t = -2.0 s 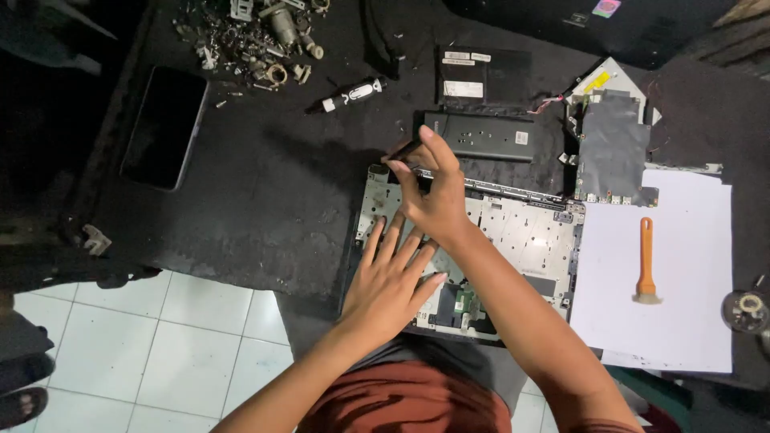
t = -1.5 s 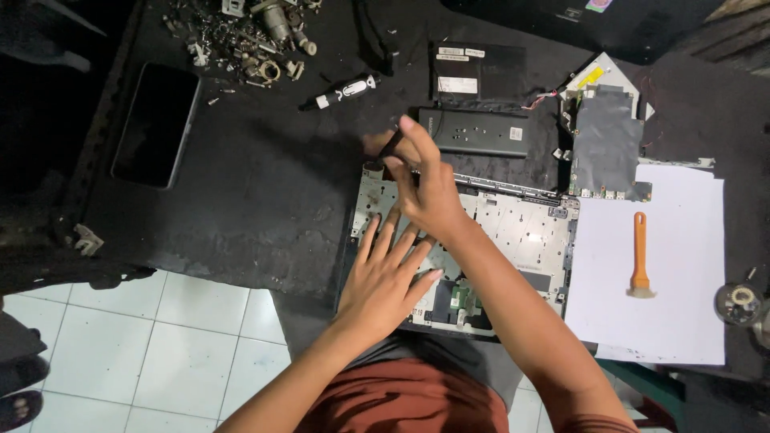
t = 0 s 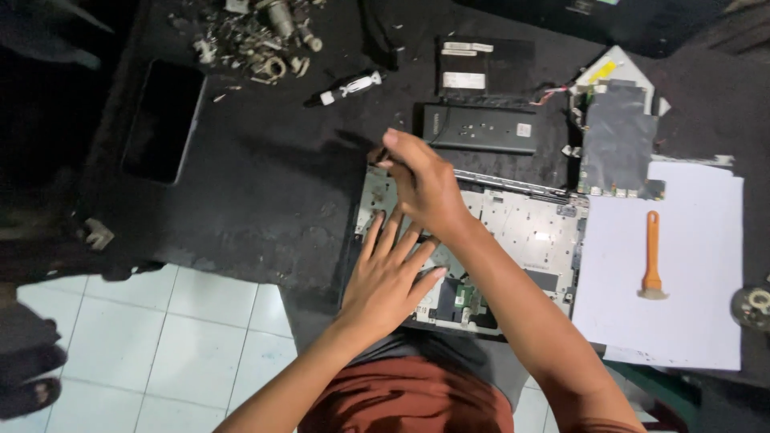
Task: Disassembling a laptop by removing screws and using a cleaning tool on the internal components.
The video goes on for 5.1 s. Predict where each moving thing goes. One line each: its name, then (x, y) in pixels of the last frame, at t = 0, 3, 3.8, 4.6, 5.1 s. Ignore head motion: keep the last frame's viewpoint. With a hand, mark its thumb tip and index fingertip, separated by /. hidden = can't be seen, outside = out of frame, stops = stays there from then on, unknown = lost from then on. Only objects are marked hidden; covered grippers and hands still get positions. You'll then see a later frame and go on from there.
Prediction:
black precision screwdriver: (384, 153) (579, 265) stops
green motherboard with black backing: (617, 141) (602, 136) (528, 222) (521, 231) (519, 230)
left hand: (442, 272)/(436, 243) outside (473, 263)/(476, 231) (488, 257)/(477, 213) (488, 257)/(477, 211)
right hand: (381, 161)/(381, 132) (638, 165)/(643, 181) (580, 255)/(591, 274) (564, 270)/(588, 254) (570, 263)/(579, 254)

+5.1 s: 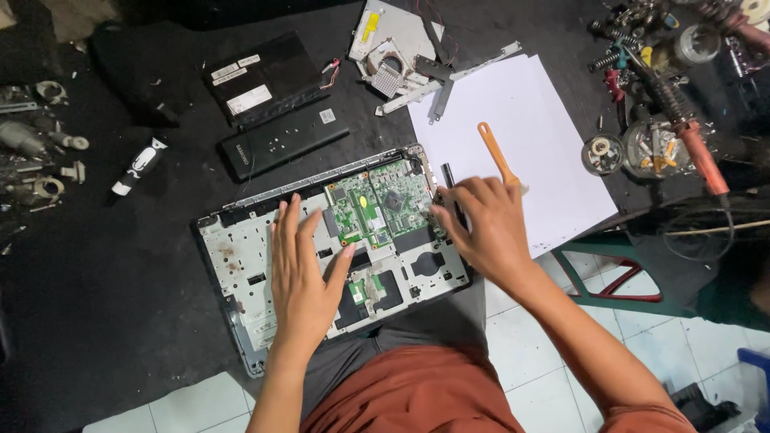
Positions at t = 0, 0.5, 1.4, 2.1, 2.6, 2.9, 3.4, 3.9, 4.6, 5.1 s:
left hand: (354, 248)/(322, 213) (354, 244)/(322, 206) (363, 211)/(357, 185) (392, 148)/(395, 150) (394, 149)/(393, 151) (397, 147)/(390, 153) (399, 149)/(388, 154) (393, 148)/(382, 159) (387, 147)/(390, 155) (372, 143)/(381, 157)
right hand: (435, 208)/(441, 194) (409, 163)/(409, 152) (413, 164)/(411, 161) (432, 184)/(408, 160) (435, 183)/(408, 162) (436, 183)/(407, 161) (438, 190)/(407, 158) (437, 185)/(408, 158) (438, 197)/(408, 157) (437, 188)/(410, 157)

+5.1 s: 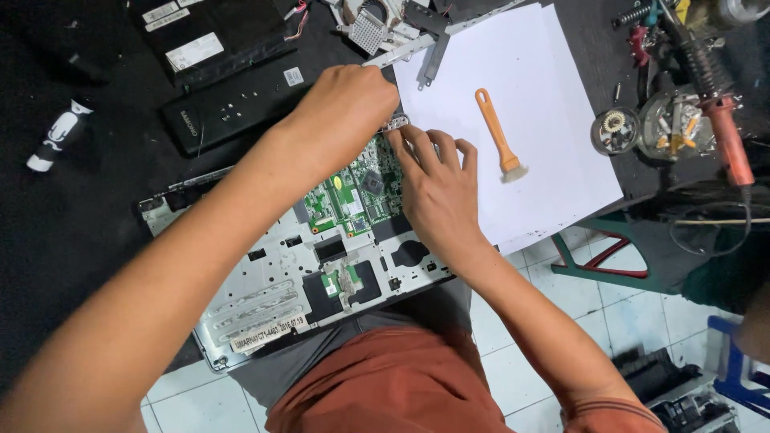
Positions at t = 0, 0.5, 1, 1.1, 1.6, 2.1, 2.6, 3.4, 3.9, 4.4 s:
left hand: (351, 111)/(361, 129) (355, 108)/(362, 126) (366, 117)/(370, 124) (352, 119)/(373, 125) (412, 221)/(404, 160) (413, 219)/(410, 164) (411, 219)/(421, 174) (333, 155)/(335, 147) (277, 91)/(267, 88) (252, 94)/(252, 96)
right hand: (424, 169)/(394, 133) (423, 168)/(394, 133) (416, 164)/(391, 133) (414, 161)/(391, 133) (415, 187)/(415, 157) (457, 167)/(449, 140) (451, 166)/(448, 147) (436, 174)/(445, 157) (439, 172)/(454, 179) (436, 176)/(455, 181)

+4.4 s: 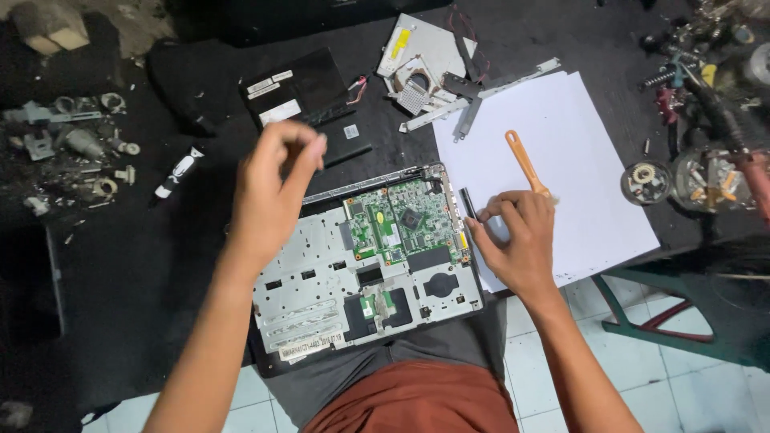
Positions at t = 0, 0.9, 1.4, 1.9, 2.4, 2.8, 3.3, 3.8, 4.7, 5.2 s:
black precision screwdriver: (473, 224) (514, 230) (516, 363) (508, 376) (504, 373) (472, 393) (479, 378) (543, 304) (476, 151) (458, 159)
tiny screw: (321, 137) (380, 267) (411, 335) (415, 334) (417, 331) (425, 319) (426, 307) hidden hidden hidden
left hand: (321, 148)/(320, 149) (371, 347)/(362, 331) (415, 348)/(407, 334) (408, 335)/(403, 324) (413, 334)/(403, 323) (423, 318)/(415, 314) (422, 314)/(422, 298) (387, 303)/(415, 284) (373, 276)/(368, 226) (372, 276)/(367, 226)
right hand: (467, 218)/(485, 223) (518, 218)/(530, 203) (507, 356)/(616, 343) (489, 380)/(470, 343) (480, 368)/(458, 338) outside/(448, 351) outside/(448, 337) (535, 290)/(499, 262) (459, 162)/(506, 138) (461, 169)/(483, 149)

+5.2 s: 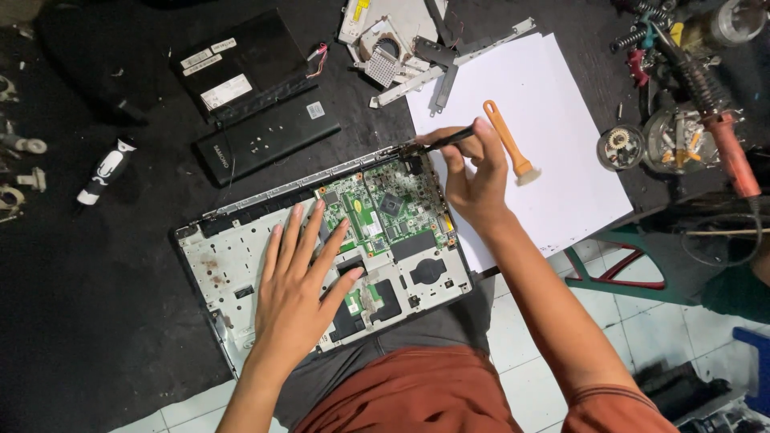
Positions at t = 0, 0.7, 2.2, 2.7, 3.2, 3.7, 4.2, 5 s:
black precision screwdriver: (449, 140) (451, 139) (447, 136) (447, 134) (490, 141) (582, 384) (550, 400) (523, 397)
tiny screw: hidden hidden hidden hidden hidden (432, 324) (421, 346) (416, 339)
left hand: (357, 272)/(347, 219) (356, 272)/(346, 220) (259, 161)/(257, 153) (255, 141)/(250, 140) (293, 204)/(306, 200) (413, 323)/(437, 324) (412, 344)/(435, 347) (408, 325)/(431, 326)
right hand: (445, 148)/(474, 126) (432, 148)/(476, 133) (441, 145)/(471, 114) (440, 144)/(469, 111) (467, 140)/(534, 123) (535, 361)/(679, 409) (501, 372)/outside outside/(464, 352)

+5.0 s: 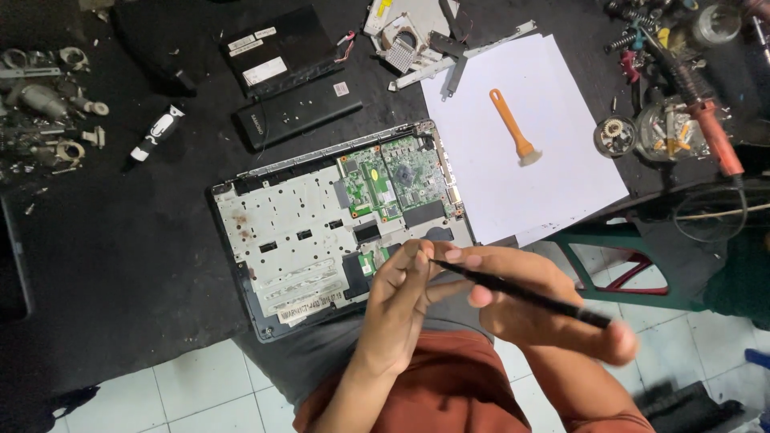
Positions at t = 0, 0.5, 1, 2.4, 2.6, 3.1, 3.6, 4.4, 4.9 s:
black precision screwdriver: (523, 293) (488, 232) (363, 117) (352, 133) stops
tiny screw: (430, 259) (396, 232) hidden hidden hidden hidden hidden hidden hidden
left hand: (422, 255)/(442, 258) (383, 236)/(413, 230) (374, 233)/(350, 186) stops
right hand: (565, 316)/(472, 264) (460, 226)/(514, 224) (356, 134)/(383, 82) (341, 154)/(356, 104) (344, 155)/(358, 112) (338, 157)/(352, 114) (343, 154)/(354, 109) (348, 152)/(347, 117) (347, 152)/(359, 110)

